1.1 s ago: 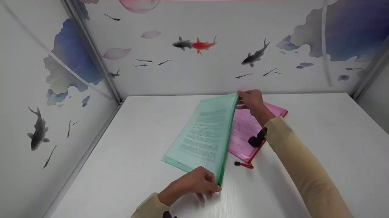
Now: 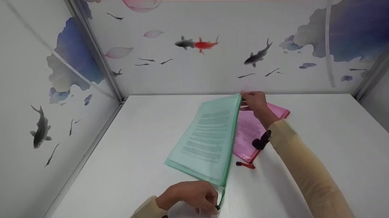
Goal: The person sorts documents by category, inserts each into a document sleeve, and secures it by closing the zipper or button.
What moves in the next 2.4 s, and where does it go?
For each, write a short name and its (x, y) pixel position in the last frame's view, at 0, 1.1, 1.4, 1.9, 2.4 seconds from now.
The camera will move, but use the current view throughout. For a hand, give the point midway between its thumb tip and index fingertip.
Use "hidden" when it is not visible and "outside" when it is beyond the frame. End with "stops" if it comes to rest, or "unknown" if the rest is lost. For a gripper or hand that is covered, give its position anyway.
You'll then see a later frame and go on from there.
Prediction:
green translucent zipper document sleeve with papers: (208, 139) (195, 139) (190, 139) (186, 138) (182, 135)
left hand: (216, 210) (210, 170) (207, 167) (203, 161) (201, 156)
right hand: (244, 94) (220, 113) (215, 124) (214, 129) (211, 139)

